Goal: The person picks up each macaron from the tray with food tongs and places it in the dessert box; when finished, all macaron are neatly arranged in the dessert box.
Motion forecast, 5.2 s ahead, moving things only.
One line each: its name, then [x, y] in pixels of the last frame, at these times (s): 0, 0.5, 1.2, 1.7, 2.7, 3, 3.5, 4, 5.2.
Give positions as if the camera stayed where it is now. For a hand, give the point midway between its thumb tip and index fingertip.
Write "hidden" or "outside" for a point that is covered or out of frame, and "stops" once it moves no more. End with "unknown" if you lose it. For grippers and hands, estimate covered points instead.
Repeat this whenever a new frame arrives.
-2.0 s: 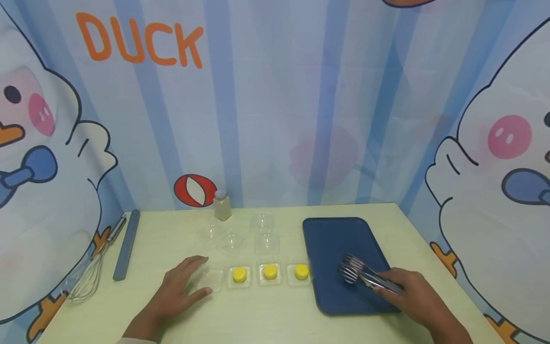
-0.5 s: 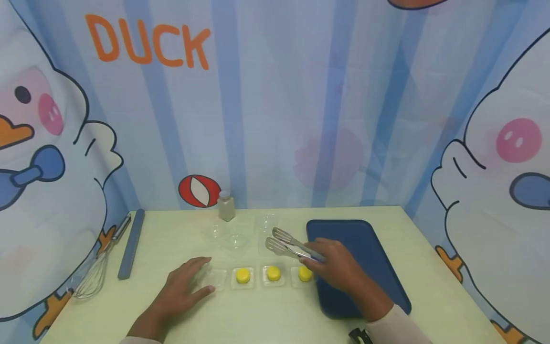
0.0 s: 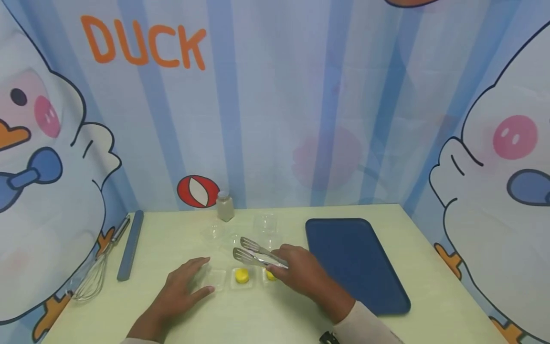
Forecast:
metal food tongs: [266, 258] [244, 265] [231, 269] [229, 272] [248, 258] [264, 251] [298, 246] [334, 246] [398, 253]
pink macaron: [244, 250] [222, 259] [211, 268] [211, 274] [214, 277] stops
right hand: [269, 254] [248, 262] [237, 267] [235, 269] [252, 257] [267, 251] [297, 244] [330, 244] [387, 248]

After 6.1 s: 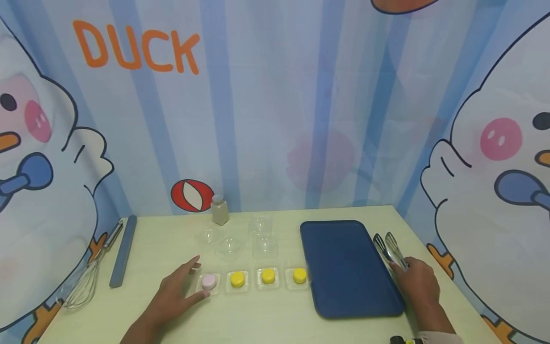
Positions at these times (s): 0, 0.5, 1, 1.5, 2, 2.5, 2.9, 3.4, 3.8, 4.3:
metal food tongs: [399, 262] [398, 262] [398, 264] [405, 273] stops
left hand: [210, 265] [210, 266] [222, 264] [245, 252] [253, 242] [255, 238] [255, 237] [257, 235] [258, 233] [261, 230]
right hand: [387, 256] [388, 257] [374, 242] [339, 235] [305, 237] [282, 238] [277, 236] [275, 237] [275, 237] [279, 229]

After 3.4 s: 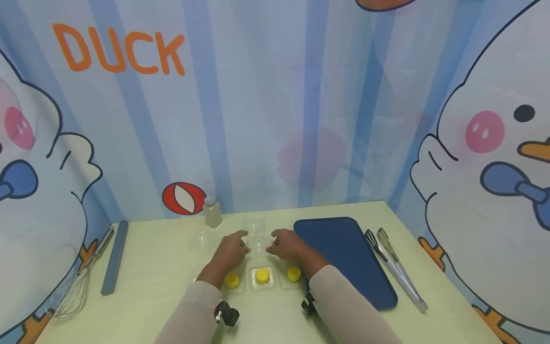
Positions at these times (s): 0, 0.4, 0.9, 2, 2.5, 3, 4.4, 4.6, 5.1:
clear plastic dome lid: [260, 246] [259, 244] [263, 242] [273, 243] [279, 251] [289, 259] [292, 270] stops
left hand: [250, 236] [251, 234] [255, 230] [268, 236] [274, 245] [280, 252] [284, 264] stops
right hand: [269, 237] [269, 236] [272, 229] [279, 235] [284, 244] [289, 252] [293, 262] stops

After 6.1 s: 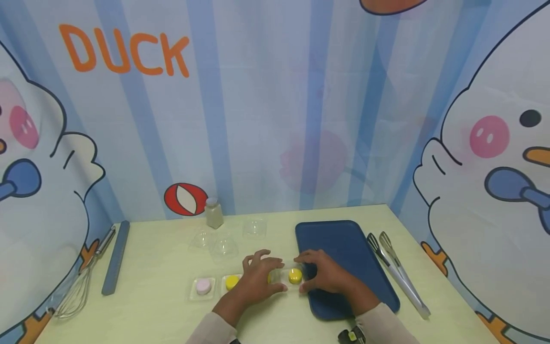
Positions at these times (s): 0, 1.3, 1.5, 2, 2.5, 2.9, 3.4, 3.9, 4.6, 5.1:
left hand: [283, 268] [270, 258] [263, 253] [240, 243] [226, 245] stops
right hand: [294, 267] [289, 260] [286, 256] [271, 250] [261, 245] [252, 244] [242, 245] [236, 247] [237, 247] [243, 246]

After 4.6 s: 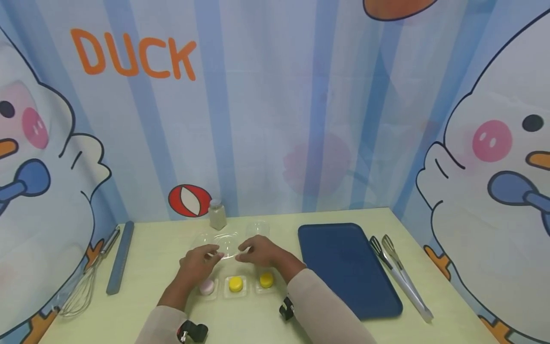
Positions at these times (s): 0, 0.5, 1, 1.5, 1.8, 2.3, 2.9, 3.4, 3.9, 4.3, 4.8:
clear plastic dome lid: [228, 247] [232, 250] [238, 252] [245, 250] [248, 249] [255, 250] [261, 262] [265, 271] [265, 274] stops
left hand: [224, 245] [226, 245] [228, 241] [238, 240] [244, 242] [251, 245] [256, 255] [260, 264] stops
right hand: [240, 248] [246, 247] [252, 244] [256, 244] [257, 245] [262, 245] [265, 255] [269, 263] [270, 266] stops

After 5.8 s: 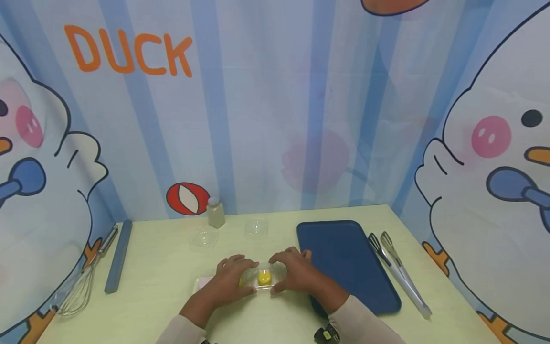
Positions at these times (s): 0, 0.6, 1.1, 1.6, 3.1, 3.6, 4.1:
left hand: [258, 269] [259, 269] [258, 268] [253, 259] [248, 234] stops
right hand: [270, 269] [268, 268] [268, 267] [268, 257] [263, 234] stops

